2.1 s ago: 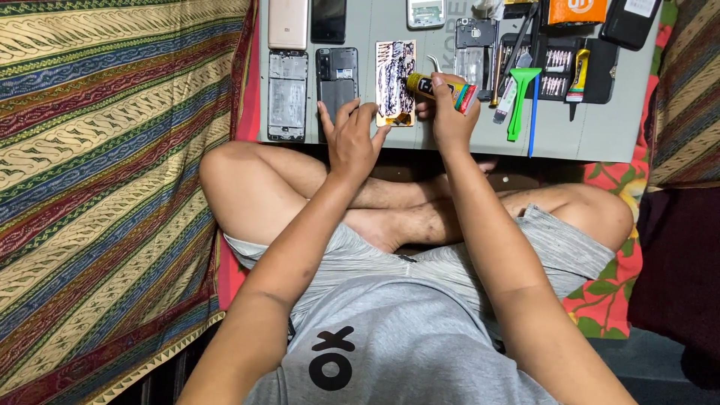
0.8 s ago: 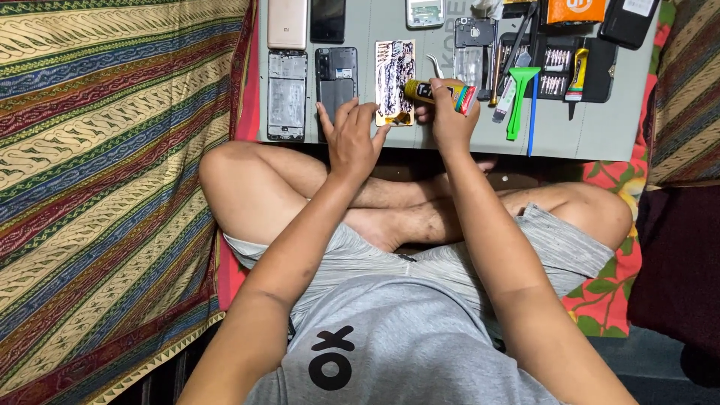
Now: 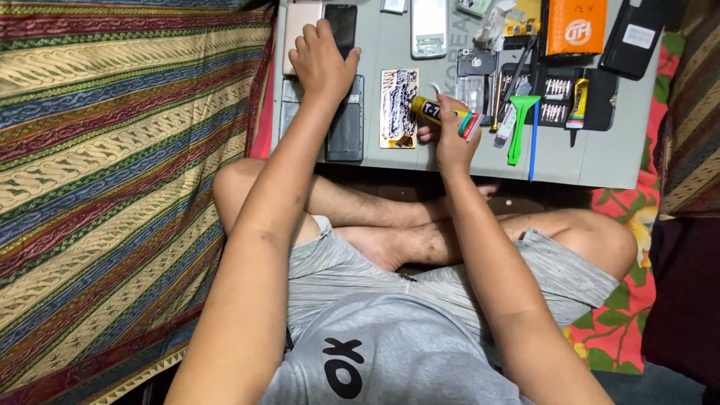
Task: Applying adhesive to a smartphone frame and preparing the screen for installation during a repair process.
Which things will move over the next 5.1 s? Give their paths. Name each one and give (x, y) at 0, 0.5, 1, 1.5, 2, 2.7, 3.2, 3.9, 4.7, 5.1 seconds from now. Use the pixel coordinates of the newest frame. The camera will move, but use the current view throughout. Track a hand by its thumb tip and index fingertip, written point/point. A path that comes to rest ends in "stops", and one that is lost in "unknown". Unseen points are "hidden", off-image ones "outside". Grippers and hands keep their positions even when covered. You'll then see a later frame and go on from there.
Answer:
left hand: (354, 48)/(325, 27) (355, 45)/(330, 18) (376, 111)/(366, 80) (384, 149)/(381, 137) (382, 148)/(379, 140) stops
right hand: (444, 103)/(439, 96) (444, 101)/(437, 94) (432, 105)/(438, 96) (427, 109)/(433, 104) (427, 112)/(432, 107) (426, 116)/(431, 111) stops

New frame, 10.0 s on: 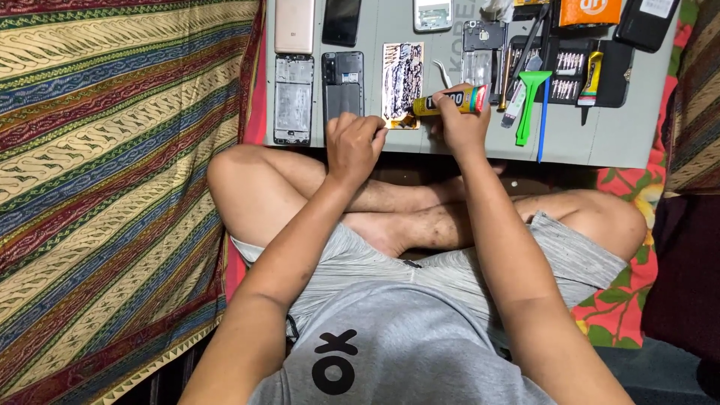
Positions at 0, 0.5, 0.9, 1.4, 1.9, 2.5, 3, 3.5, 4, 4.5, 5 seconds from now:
yellow T-7000 glue tube: (449, 102) (447, 98) (445, 92) (442, 89) (441, 87) (439, 91) (438, 93) (445, 95) (455, 93) (451, 88) (392, 120)
left hand: (383, 129)/(381, 126) (382, 129)/(381, 126) (382, 129)/(381, 126) (382, 127)/(380, 125) (382, 127)/(379, 126) (380, 127)/(379, 125) (381, 127)/(379, 125) (384, 129)/(381, 129) (381, 129)/(380, 127) (388, 135)/(385, 131) (387, 121)/(397, 116)
right hand: (440, 97)/(440, 98) (437, 91)/(438, 89) (435, 86)/(436, 84) (431, 84)/(433, 83) (434, 80)/(434, 79) (432, 85)/(432, 86) (431, 86)/(431, 86) (437, 88)/(436, 88) (449, 91)/(449, 77) (450, 100)/(456, 74) (380, 161)/(400, 119)

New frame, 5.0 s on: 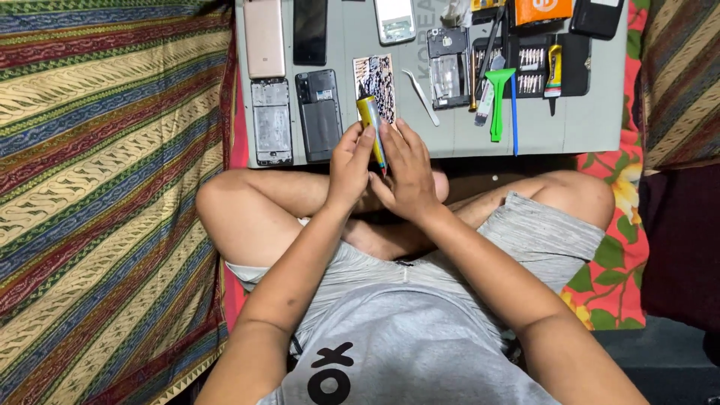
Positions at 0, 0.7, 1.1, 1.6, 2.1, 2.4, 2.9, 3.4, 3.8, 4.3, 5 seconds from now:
small white glue cap: hidden hidden (458, 65) (422, 84) (403, 91) (395, 92) (395, 94) (395, 92) (398, 91) (451, 79) hidden
left hand: (368, 131)/(378, 124) (374, 137)/(367, 124) (377, 143)/(366, 126) (353, 138)/(364, 126) (366, 139)/(369, 128) (369, 139)/(366, 128) (375, 140)/(367, 128) (375, 139)/(365, 129) (375, 141)/(366, 127) (366, 142)/(363, 127) (363, 144)/(360, 130)
right hand: (366, 170)/(379, 128) (434, 98)/(444, 74) (460, 76)/(458, 62) (427, 87)/(428, 80) (411, 89)/(412, 82) (401, 88)/(402, 82) (398, 91)/(399, 84) (398, 90)/(399, 83) (400, 90)/(402, 82) (463, 83)/(469, 78) (444, 84)/(442, 80)

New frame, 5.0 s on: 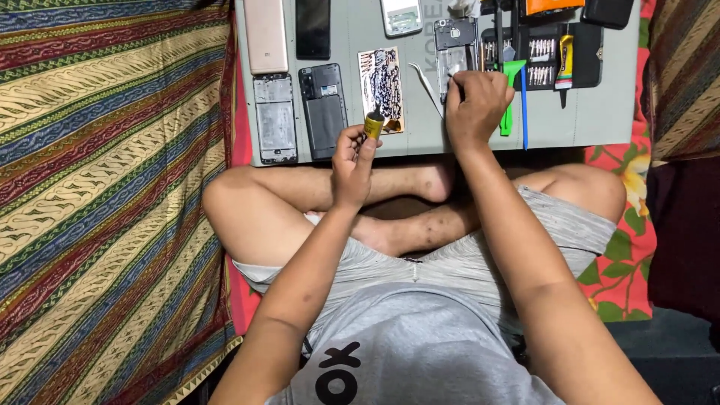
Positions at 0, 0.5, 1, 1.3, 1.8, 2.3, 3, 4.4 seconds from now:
yellow T-7000 glue tube: (371, 132) (374, 130) (395, 125) (449, 97) (428, 116) (386, 114) (374, 75) (469, 74)
copper-backed screen panel with black adhesive: (381, 90) (381, 90) (381, 90) (381, 90) (381, 90) (370, 82) (352, 43) (357, 43)
silver smartphone midframe: (274, 118) (274, 118) (274, 118) (274, 118) (273, 116) (269, 116) (268, 119) (406, 116)
left hand: (371, 143)/(368, 129) (374, 143)/(370, 126) (407, 151)/(387, 120) (321, 127)/(290, 108) (297, 135)/(256, 119) (296, 139)/(251, 118) (294, 138)/(248, 120) (398, 169)/(390, 124)
right hand: (454, 83)/(454, 78) (449, 82)/(452, 85) (403, 132)/(403, 126) (459, 95)/(455, 100) (409, 132)/(421, 122) (387, 133)/(397, 114) (374, 91)/(388, 72) (482, 87)/(474, 67)

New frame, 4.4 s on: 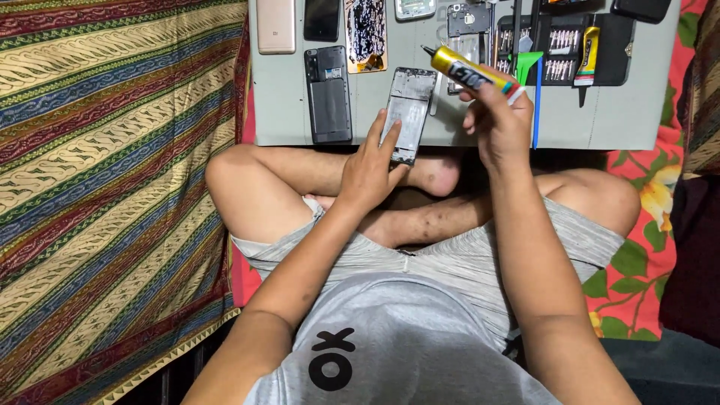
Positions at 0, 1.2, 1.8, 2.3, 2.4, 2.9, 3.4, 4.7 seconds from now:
yellow T-7000 glue tube: (475, 77) (503, 78) (477, 96) (454, 111) (455, 110) (454, 97) (441, 112) (446, 111)
left hand: (400, 169)/(394, 123) (392, 154)/(392, 150) (391, 158)/(394, 153) (392, 155)/(399, 161) (393, 155)/(399, 163) (389, 157)/(395, 165) (391, 157)/(396, 164) (409, 177)/(387, 158)
right hand: (487, 90)/(482, 69) (532, 84)/(507, 100) (503, 92)/(482, 97) (452, 106)/(452, 91) (457, 105)/(455, 87) (462, 94)/(459, 69) (418, 109)/(436, 96) (429, 106)/(440, 91)

